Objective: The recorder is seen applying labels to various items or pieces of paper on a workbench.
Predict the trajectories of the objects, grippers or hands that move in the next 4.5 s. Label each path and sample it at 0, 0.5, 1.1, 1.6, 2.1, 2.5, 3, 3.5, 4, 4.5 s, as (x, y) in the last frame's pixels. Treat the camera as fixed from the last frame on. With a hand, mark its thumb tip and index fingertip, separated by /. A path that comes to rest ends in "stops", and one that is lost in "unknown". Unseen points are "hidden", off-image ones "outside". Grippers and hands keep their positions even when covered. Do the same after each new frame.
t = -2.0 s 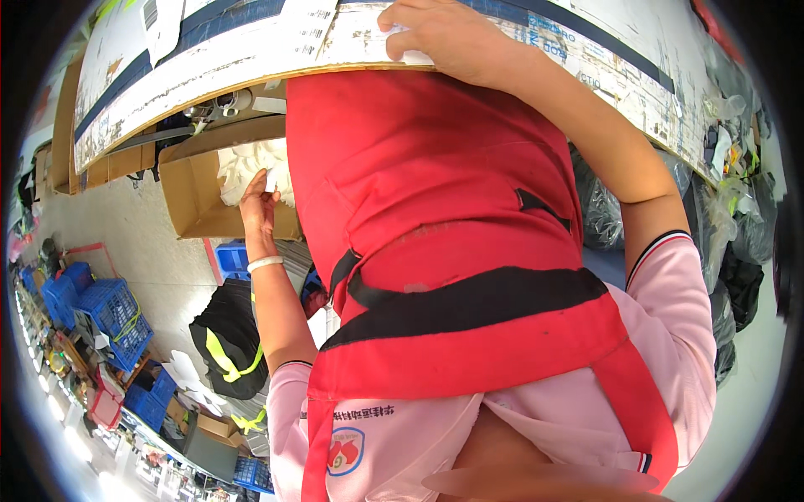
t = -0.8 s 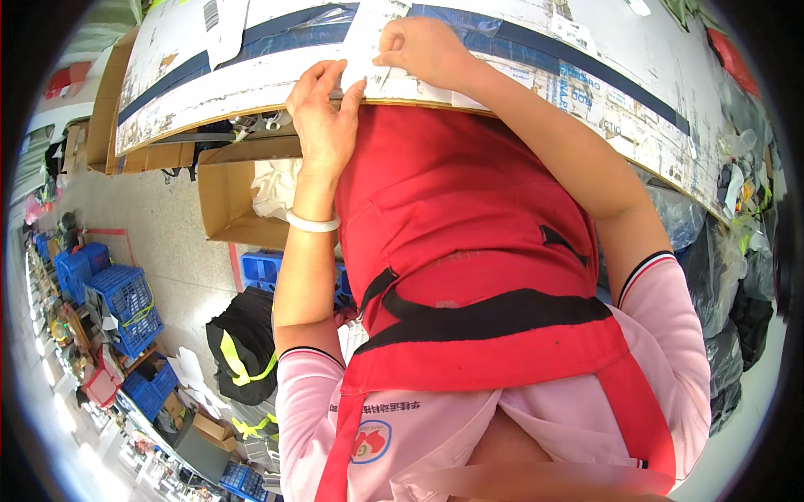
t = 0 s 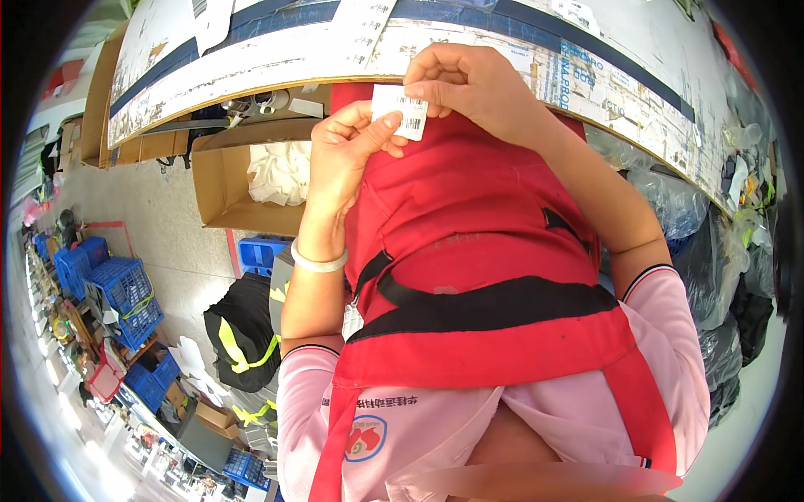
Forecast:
white label backing piece: (398, 112) (407, 130) (409, 146) (426, 151) (432, 149) (432, 143) (451, 133) (432, 135) hidden hidden
small barcode sticker: (402, 100) (411, 117) (420, 137) (433, 140) (436, 138) (436, 133) (449, 114) (479, 63) (472, 67) (471, 68)
small barcode sticker: (403, 125) (413, 141) (415, 165) (437, 166) (440, 161) (441, 155) (461, 137) (441, 140) hidden hidden
left hand: (395, 117)/(402, 113) (411, 121)/(414, 113) (418, 131)/(428, 118) (428, 139)/(433, 138) (444, 140)/(442, 133) (443, 133)/(441, 127) (449, 135)/(451, 128) (424, 134)/(432, 132) unknown
right hand: (414, 95)/(416, 94) (432, 109)/(428, 111) (439, 136)/(430, 143) (452, 139)/(441, 147) (458, 122)/(453, 130) (457, 123)/(454, 130) (474, 103)/(475, 104) (498, 60)/(499, 69) (492, 61)/(495, 70) (491, 62)/(495, 71)

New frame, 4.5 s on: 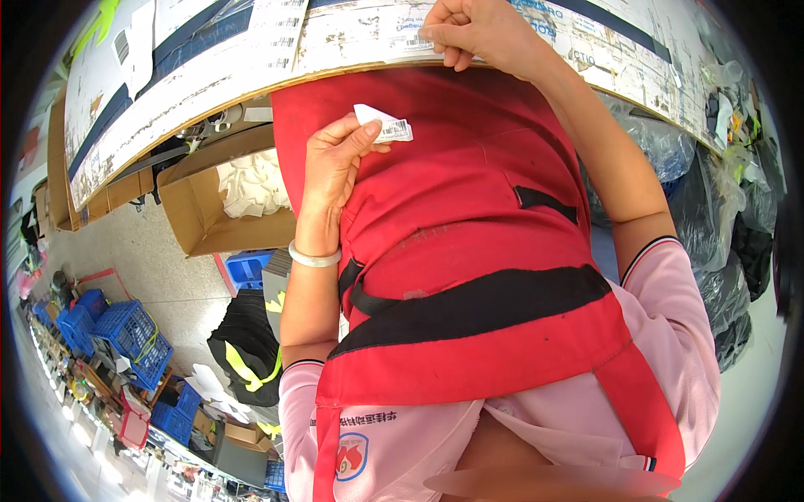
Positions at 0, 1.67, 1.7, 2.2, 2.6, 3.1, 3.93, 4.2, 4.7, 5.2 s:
small barcode sticker: hidden (389, 126) (390, 126) (390, 126) (391, 82) outside (416, 41) (413, 40) stops
right hand: (431, 30)/(437, 39) (467, 44)/(467, 35) (440, 87)/(435, 79) (412, 121)/(409, 115) (427, 83)/(428, 75) (446, 56)/(432, 4) (430, 30)/(431, 34) stops

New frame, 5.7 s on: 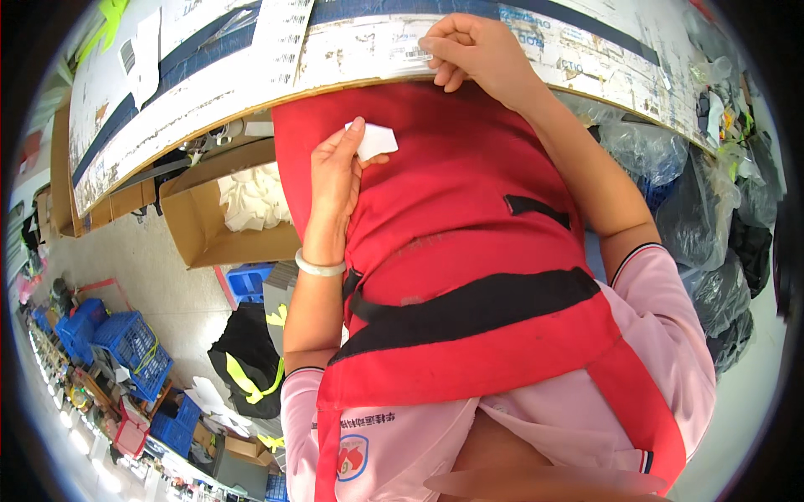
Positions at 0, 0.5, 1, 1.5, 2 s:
white label backing piece: (374, 141) (361, 146) (267, 211) hidden hidden
small barcode sticker: (408, 53) outside hidden hidden hidden
left hand: (354, 124)/(373, 128) (342, 129)/(359, 131) (255, 209)/(260, 204) (256, 217)/(254, 214) (244, 160)/(244, 155)
right hand: (425, 42)/(427, 48) outside outside outside outside

